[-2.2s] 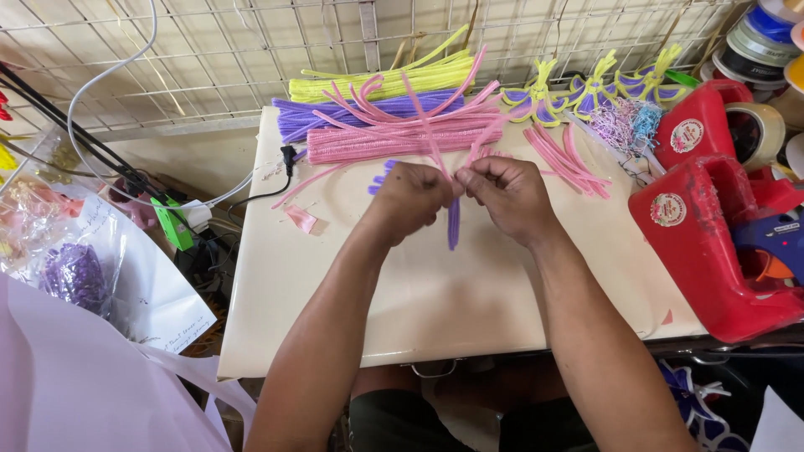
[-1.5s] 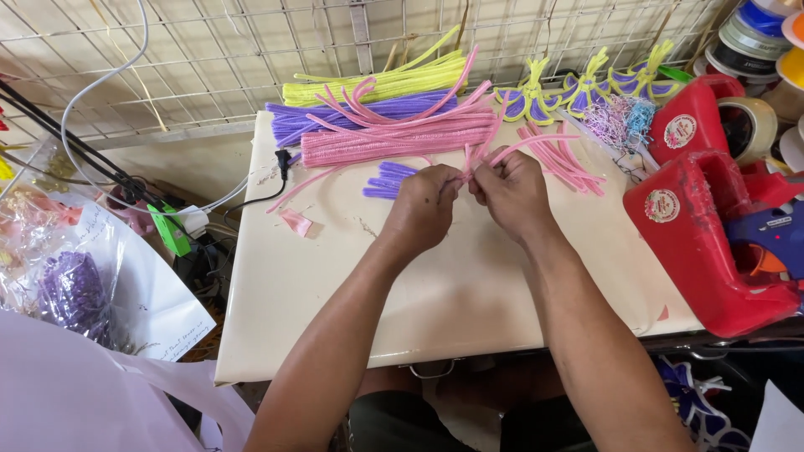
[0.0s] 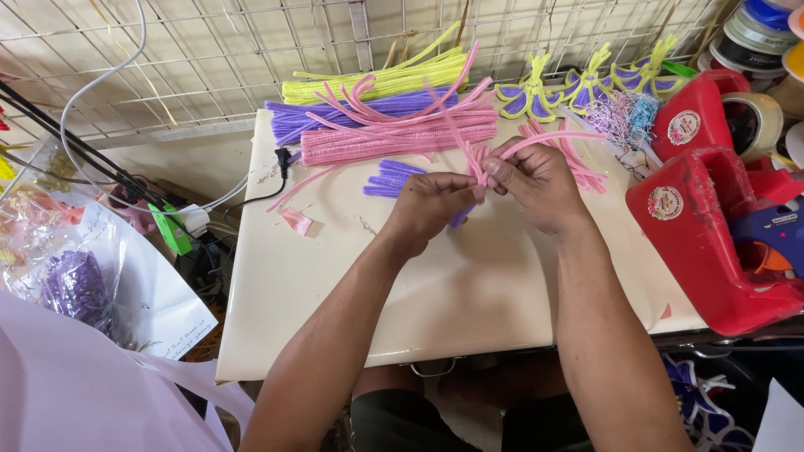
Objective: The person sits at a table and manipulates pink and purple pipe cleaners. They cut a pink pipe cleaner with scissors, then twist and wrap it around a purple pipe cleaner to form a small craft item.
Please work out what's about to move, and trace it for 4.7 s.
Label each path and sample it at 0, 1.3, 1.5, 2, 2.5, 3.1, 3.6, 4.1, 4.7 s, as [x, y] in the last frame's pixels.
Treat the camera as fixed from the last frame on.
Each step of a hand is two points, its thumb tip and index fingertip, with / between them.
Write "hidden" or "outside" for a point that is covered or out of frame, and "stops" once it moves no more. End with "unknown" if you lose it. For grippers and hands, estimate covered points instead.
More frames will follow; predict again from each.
pink and purple twisted pipe cleaner piece: [481, 182] [466, 170] [467, 169] [458, 164] [457, 159] [457, 162] [456, 160] [461, 174] [465, 172]
left hand: [481, 193]/[481, 186] [463, 178]/[465, 175] [466, 177]/[468, 171] [460, 172]/[458, 166] [460, 166]/[453, 157] [458, 165]/[455, 156] [456, 163]/[453, 156] [459, 179]/[462, 174] [456, 180]/[459, 183]
right hand: [489, 160]/[488, 163] [475, 163]/[471, 149] [474, 160]/[475, 147] [480, 160]/[477, 152] [473, 154]/[470, 148] [467, 170]/[466, 154] [463, 176]/[460, 164] [465, 169]/[464, 172] [471, 168]/[473, 179]

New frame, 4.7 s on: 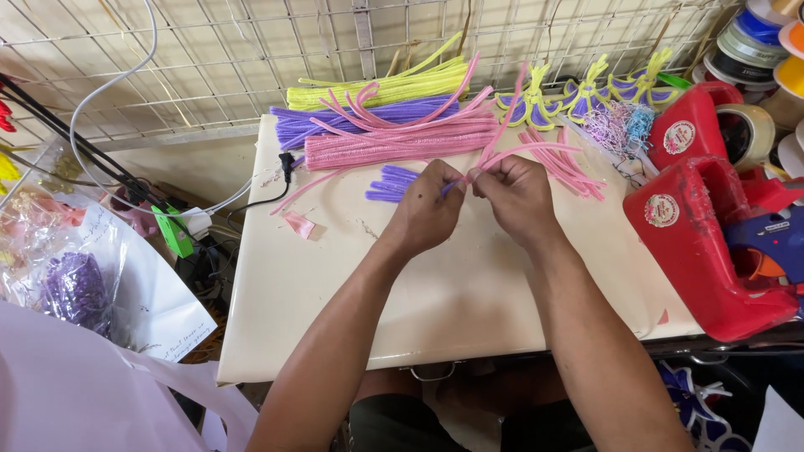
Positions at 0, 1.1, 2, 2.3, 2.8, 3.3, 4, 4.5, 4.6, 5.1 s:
pink and purple twisted pipe cleaner piece: [467, 177] [472, 177] [477, 187] [488, 197] [492, 198] [511, 200] [506, 203] [509, 208] [511, 206] [507, 198]
left hand: [458, 185]/[461, 188] [464, 187]/[458, 184] [469, 187]/[472, 185] [482, 196]/[483, 197] [485, 200]/[489, 199] [503, 206]/[500, 203] [497, 206]/[498, 202] [505, 210]/[505, 205] [505, 209]/[504, 206] [502, 203]/[502, 198]
right hand: [473, 174]/[476, 185] [479, 170]/[483, 182] [483, 181]/[476, 192] [494, 194]/[498, 197] [499, 198]/[504, 203] [521, 205]/[524, 212] [531, 209]/[522, 202] [516, 212]/[519, 216] [523, 212]/[525, 216] [527, 200]/[523, 184]

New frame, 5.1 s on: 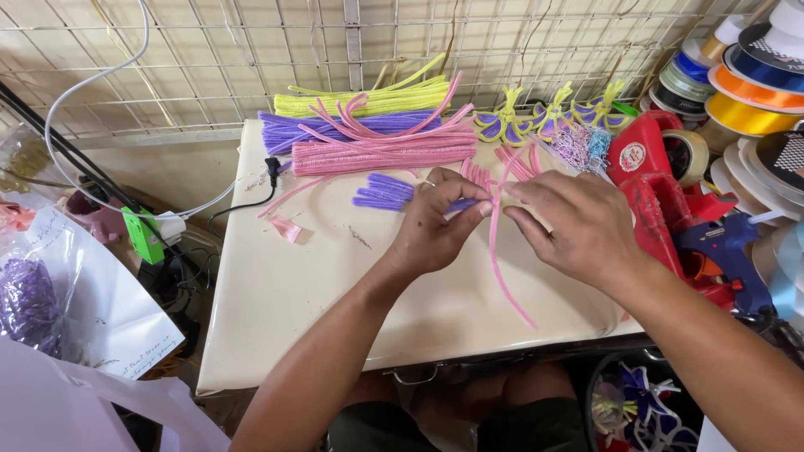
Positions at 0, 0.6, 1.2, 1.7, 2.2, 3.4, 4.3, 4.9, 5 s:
pink and purple twisted pipe cleaner piece: [494, 202] [500, 222] [509, 190] [479, 208] [472, 195] [486, 216] [471, 213] [463, 190] [466, 191]
left hand: [488, 207]/[487, 203] [494, 226]/[494, 223] [489, 205]/[483, 199] [474, 212]/[476, 217] [471, 195]/[478, 193] [482, 225]/[489, 222] [460, 220]/[464, 219] [463, 194]/[462, 193] [465, 196]/[465, 193]
right hand: [512, 205]/[509, 189] [507, 225]/[510, 231] [527, 190]/[529, 188] [548, 180]/[540, 183] [488, 225]/[486, 210] [496, 227]/[491, 225] [511, 240]/[511, 246] [487, 231]/[482, 221] [490, 228]/[481, 223]

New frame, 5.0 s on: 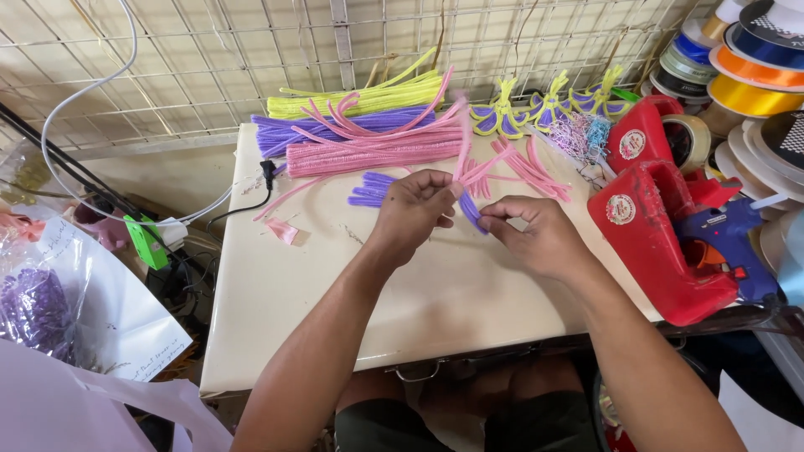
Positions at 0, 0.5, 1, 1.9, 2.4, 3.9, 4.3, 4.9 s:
pink and purple twisted pipe cleaner piece: [459, 187] [460, 197] [457, 187] [456, 200] [469, 206] [451, 206] stops
left hand: [458, 192]/[458, 190] [460, 212]/[460, 205] [460, 196]/[458, 198] [471, 220]/[471, 210] [471, 222]/[471, 211] [445, 209]/[446, 215] [446, 207]/[446, 212] [448, 203]/[449, 211]
right hand: [484, 224]/[474, 219] [511, 209]/[506, 207] [477, 227]/[478, 222] [502, 229]/[497, 208] [496, 217]/[486, 207] [480, 232]/[475, 197] [498, 219]/[491, 211] [492, 227]/[486, 225]

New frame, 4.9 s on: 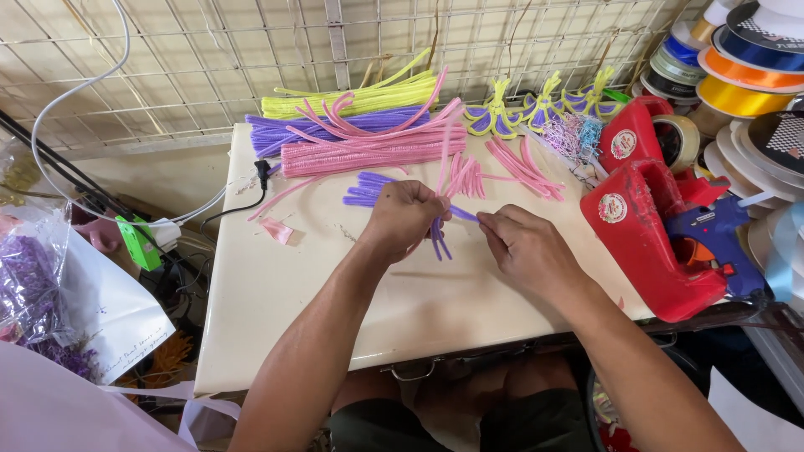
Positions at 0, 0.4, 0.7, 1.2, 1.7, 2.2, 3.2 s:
pink and purple twisted pipe cleaner piece: [443, 203] [445, 210] [457, 232] [459, 222] [456, 221] [454, 212] [450, 202]
left hand: [443, 202]/[444, 210] [440, 213]/[442, 221] [449, 236]/[451, 241] [454, 230]/[450, 229] [449, 231]/[451, 232] [450, 219]/[453, 221] [448, 203]/[448, 205]
right hand: [487, 225]/[480, 224] [493, 229]/[499, 231] [485, 228]/[486, 206] [480, 232]/[473, 237] [491, 233]/[483, 230] [481, 231]/[482, 237] [492, 212]/[486, 204]

